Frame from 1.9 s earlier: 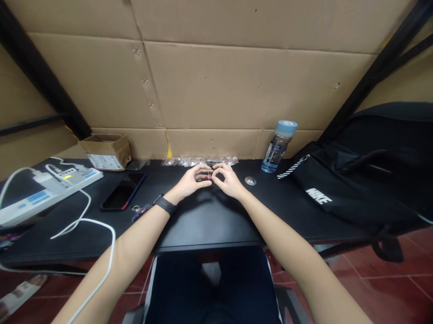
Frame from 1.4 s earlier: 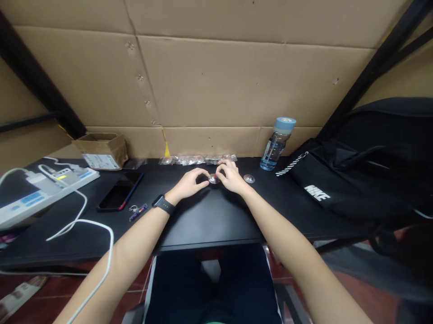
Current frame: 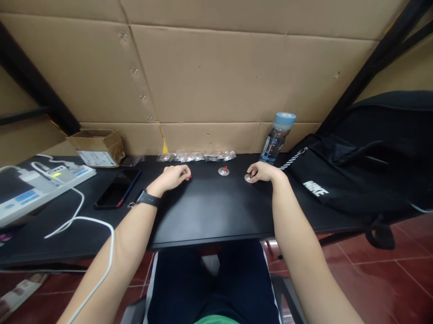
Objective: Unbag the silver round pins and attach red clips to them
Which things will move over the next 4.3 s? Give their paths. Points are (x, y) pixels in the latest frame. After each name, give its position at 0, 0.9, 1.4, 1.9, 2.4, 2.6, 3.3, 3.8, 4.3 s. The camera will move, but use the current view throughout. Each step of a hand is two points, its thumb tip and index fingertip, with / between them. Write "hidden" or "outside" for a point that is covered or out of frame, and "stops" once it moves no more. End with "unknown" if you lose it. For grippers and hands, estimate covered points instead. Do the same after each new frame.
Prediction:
silver round pin: (249, 178) (223, 184) (221, 178) (219, 173) (214, 170) (213, 169) (212, 171) (210, 171) (208, 171)
small red clip: (189, 178) hidden hidden hidden (206, 171) (209, 170) (210, 172) (207, 172) (206, 172)
left hand: (188, 175)/(188, 177) (196, 176)/(195, 177) (200, 177)/(195, 180) (199, 180)/(197, 178) (205, 171)/(207, 170) (208, 170)/(209, 169) (209, 172)/(209, 173) stops
right hand: (251, 183)/(247, 174) (223, 192)/(217, 185) (222, 183)/(216, 178) (219, 181)/(212, 170) (213, 177)/(212, 163) (212, 178)/(211, 163) (212, 179)/(210, 164) (209, 181)/(209, 163) (207, 176)/(209, 164)

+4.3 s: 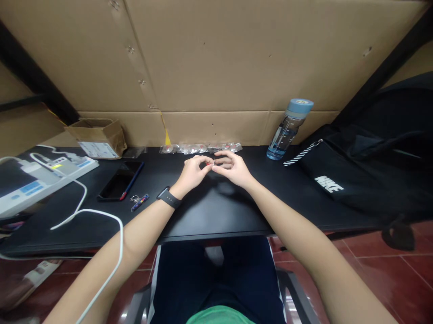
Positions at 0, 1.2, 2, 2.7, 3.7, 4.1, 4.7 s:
silver round pin: (214, 164) (215, 167) (216, 166) (212, 164) (223, 173) stops
small red clip: (211, 165) (210, 166) (212, 166) (217, 165) (227, 171) stops
left hand: (212, 165)/(214, 165) (217, 174)/(218, 160) (217, 173)/(220, 162) (213, 171)/(215, 157) (172, 157)/(166, 151) (160, 157)/(149, 146) (173, 156)/(172, 151)
right hand: (213, 169)/(215, 156) (215, 166)/(216, 167) (217, 167)/(218, 170) (221, 164)/(219, 166) (232, 162)/(229, 158) stops

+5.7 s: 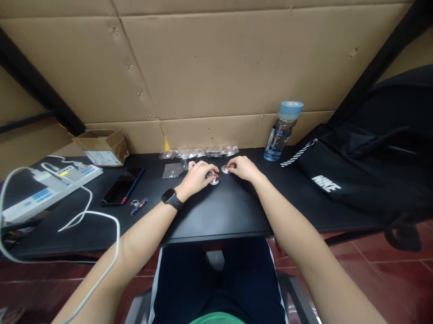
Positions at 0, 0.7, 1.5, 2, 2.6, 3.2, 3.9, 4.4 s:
silver round pin with red clip: (225, 169) (220, 167) (220, 164) (212, 162) (214, 175) stops
silver round pin: (214, 181) (211, 176) (208, 164) (210, 163) (212, 175) stops
small red clip: (214, 176) (208, 173) (205, 165) (208, 164) (210, 175) (211, 174) hidden hidden
left hand: (215, 176)/(218, 173) (210, 171)/(211, 173) (204, 163)/(205, 164) (210, 163)/(206, 163) (211, 174)/(208, 175) stops
right hand: (229, 170)/(226, 169) (225, 165)/(222, 165) (225, 163)/(222, 164) (216, 160)/(216, 159) (216, 177)/(215, 176) (218, 173)/(211, 168) (221, 180)/(209, 167) (217, 181)/(208, 168)

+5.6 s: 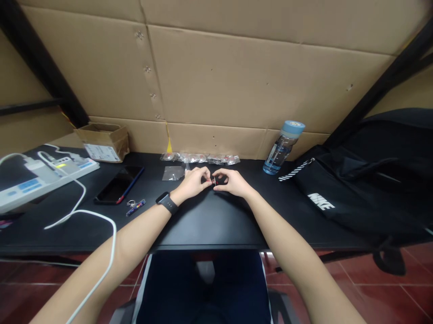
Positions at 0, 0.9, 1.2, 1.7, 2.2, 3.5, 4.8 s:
small clear plastic bag: (173, 173) (202, 178) (211, 182) (211, 183) stops
left hand: (211, 182)/(209, 180) (199, 180)/(203, 176) (210, 187)/(212, 175) (209, 188)/(212, 177) (209, 188)/(213, 177) (212, 195)/(215, 180) (212, 194)/(212, 174)
right hand: (214, 190)/(212, 177) (217, 182)/(217, 171) (219, 184)/(219, 180) (220, 184)/(220, 183) (215, 187)/(216, 185) (213, 190)/(212, 182) (212, 185)/(213, 179)

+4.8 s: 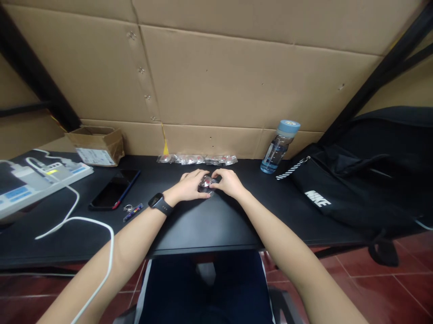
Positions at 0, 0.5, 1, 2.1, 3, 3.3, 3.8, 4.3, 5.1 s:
small clear plastic bag: (206, 185) (204, 184) (207, 186) (208, 186) (211, 176) (211, 176) (209, 180) (209, 177) (167, 150)
left hand: (210, 195)/(210, 175) (207, 196)/(204, 172) (207, 199)/(207, 172) (194, 192)/(205, 181) (203, 177)/(201, 182) (203, 175)/(200, 182) (198, 178)/(209, 178) (206, 180)/(209, 179) (167, 152)/(167, 155)
right hand: (210, 186)/(211, 179) (206, 185)/(209, 180) (211, 184)/(210, 181) (220, 187)/(212, 181) (217, 180)/(219, 180) (220, 180)/(218, 165) (219, 185)/(212, 181) (213, 178)/(209, 177) (219, 179)/(216, 179)

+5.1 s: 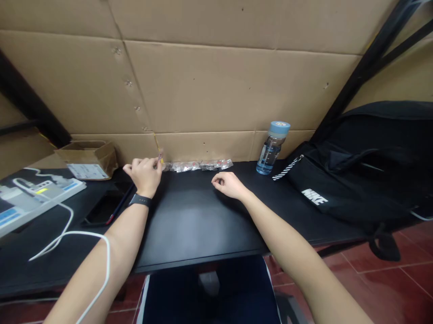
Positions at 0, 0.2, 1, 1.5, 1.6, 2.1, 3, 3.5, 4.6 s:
small clear plastic bag: (160, 160) (165, 167) (168, 167) (168, 167) (168, 167) (168, 167) (167, 176) (188, 192) (204, 174)
left hand: (162, 162)/(162, 164) (176, 171)/(173, 173) (185, 206)/(190, 195) (185, 233)/(185, 214) (187, 235)/(187, 216) (178, 229)/(177, 209) (177, 185)/(174, 173) (191, 203)/(185, 187) (193, 166)/(196, 167)
right hand: (216, 185)/(213, 185) (214, 187)/(211, 188) (228, 204)/(222, 198) (239, 226)/(241, 206) (236, 231)/(238, 209) (259, 213)/(262, 197) (257, 213)/(257, 203) (257, 215)/(253, 205) (214, 176)/(212, 177)

